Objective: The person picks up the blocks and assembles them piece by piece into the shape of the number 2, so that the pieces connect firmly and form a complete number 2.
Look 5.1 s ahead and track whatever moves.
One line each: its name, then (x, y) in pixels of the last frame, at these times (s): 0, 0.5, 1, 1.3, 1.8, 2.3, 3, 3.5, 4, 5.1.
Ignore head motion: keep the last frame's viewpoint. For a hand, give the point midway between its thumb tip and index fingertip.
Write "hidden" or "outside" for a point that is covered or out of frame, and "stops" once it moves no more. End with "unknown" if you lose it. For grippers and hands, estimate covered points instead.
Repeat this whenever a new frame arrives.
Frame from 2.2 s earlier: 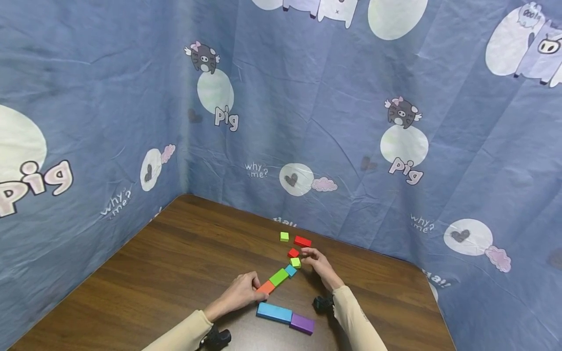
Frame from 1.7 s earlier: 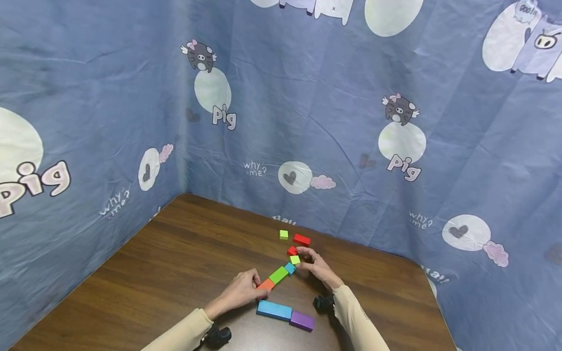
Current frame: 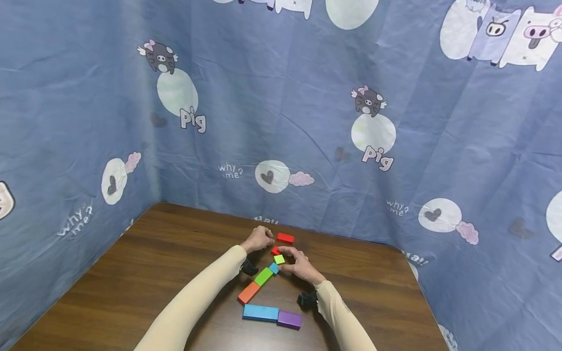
long red block: (285, 238) (285, 238) (285, 238) (285, 238) (281, 238) (275, 238) (265, 240) (259, 245) stops
left hand: (266, 239) (269, 234) (272, 233) (272, 234) (269, 235) (262, 236) (252, 238) (246, 243) stops

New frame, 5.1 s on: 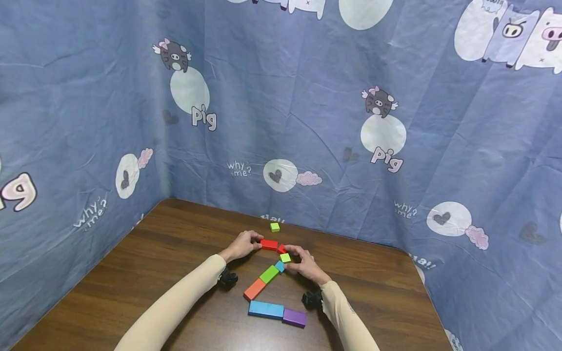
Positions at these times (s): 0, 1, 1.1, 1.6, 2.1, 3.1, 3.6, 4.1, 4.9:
left hand: (255, 241) (256, 241) (256, 241) (256, 239) (254, 235) (261, 219) (265, 221) (267, 226) (266, 226)

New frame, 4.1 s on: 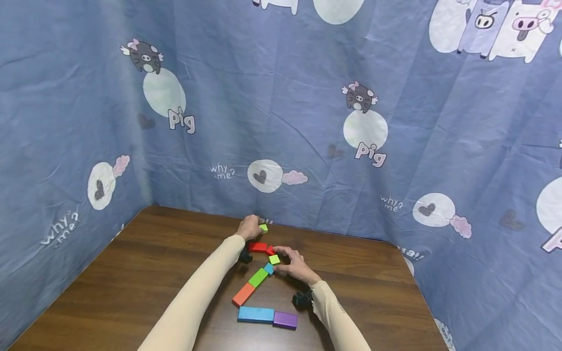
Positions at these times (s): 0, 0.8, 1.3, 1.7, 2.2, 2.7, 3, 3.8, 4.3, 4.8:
small lime green cube: (263, 228) (263, 228) (257, 230) (253, 230) (249, 233) (243, 237) (240, 240) (244, 245) stops
left hand: (254, 228) (254, 228) (248, 229) (244, 230) (240, 231) (234, 236) (231, 239) (234, 244) stops

